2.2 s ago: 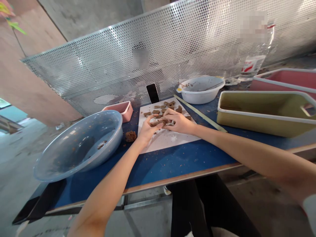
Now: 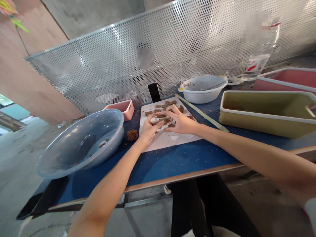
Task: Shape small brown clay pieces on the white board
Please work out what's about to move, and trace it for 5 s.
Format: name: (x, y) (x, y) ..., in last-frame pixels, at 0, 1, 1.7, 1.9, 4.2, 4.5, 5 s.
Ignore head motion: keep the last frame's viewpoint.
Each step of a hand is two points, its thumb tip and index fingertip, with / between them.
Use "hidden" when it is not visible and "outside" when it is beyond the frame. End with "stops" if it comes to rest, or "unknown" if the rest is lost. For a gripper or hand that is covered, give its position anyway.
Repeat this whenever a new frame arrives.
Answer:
small brown clay lump: (159, 121) (157, 123) (157, 127) (158, 125) (165, 137) stops
flat brown clay piece: (168, 120) (166, 119) (166, 120) (166, 120) (171, 128) (171, 128) hidden
left hand: (165, 121)/(159, 114) (163, 119)/(159, 115) (163, 119)/(153, 113) (163, 118)/(154, 112) (169, 136)/(168, 135) (163, 139)/(166, 132) (164, 142)/(165, 136)
right hand: (163, 129)/(159, 118) (163, 124)/(162, 119) (163, 124)/(162, 119) (163, 125)/(162, 117) (221, 95)/(218, 96) (179, 121)/(172, 122) (170, 140)/(166, 139)

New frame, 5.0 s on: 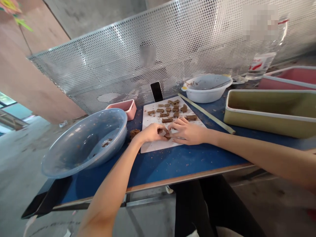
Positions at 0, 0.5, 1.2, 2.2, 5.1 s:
left hand: (168, 141)/(169, 135) (168, 141)/(168, 136) (167, 141)/(168, 135) (156, 118)/(158, 118) (165, 135)/(170, 126)

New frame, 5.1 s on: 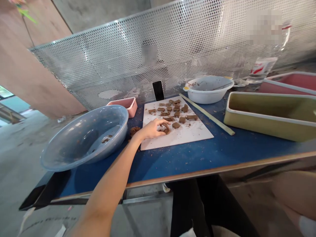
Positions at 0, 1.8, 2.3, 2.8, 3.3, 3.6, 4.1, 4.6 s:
left hand: (165, 134)/(170, 125) (164, 132)/(172, 121) (155, 124)/(164, 117) (157, 124)/(165, 118) (156, 123)/(164, 118) (156, 123)/(164, 117) (156, 122)/(163, 117) (160, 124)/(166, 119)

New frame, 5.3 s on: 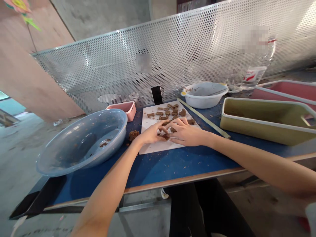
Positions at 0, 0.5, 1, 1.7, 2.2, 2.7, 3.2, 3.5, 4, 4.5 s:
left hand: (166, 141)/(170, 121) (167, 142)/(171, 123) (167, 140)/(171, 121) (152, 125)/(159, 119) (153, 125)/(160, 121) stops
right hand: (170, 140)/(168, 139) (171, 140)/(167, 140) (171, 138)/(167, 137) (165, 139)/(168, 136) (166, 139)/(167, 136) (165, 138)/(166, 132) (166, 139)/(170, 137) stops

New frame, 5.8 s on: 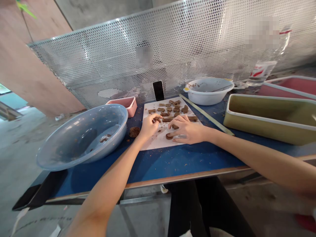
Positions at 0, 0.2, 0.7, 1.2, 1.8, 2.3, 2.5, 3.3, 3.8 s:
small brown clay lump: (169, 136) (169, 136) (169, 136) (170, 136) (170, 136) (170, 136) (170, 136) (173, 128) (171, 125)
left hand: (155, 123)/(163, 119) (155, 123)/(162, 119) (156, 123)/(163, 119) (156, 123)/(163, 119) (156, 123)/(163, 119) (156, 123)/(163, 119) (156, 123)/(163, 119) (164, 121)/(169, 120) (170, 126)/(173, 117)
right hand: (173, 139)/(169, 138) (173, 138)/(169, 138) (174, 138)/(170, 139) (174, 137)/(171, 138) (173, 137)/(170, 137) (170, 140)/(170, 136) (168, 139)/(170, 137) (172, 131)/(171, 125) (171, 130)/(168, 119)

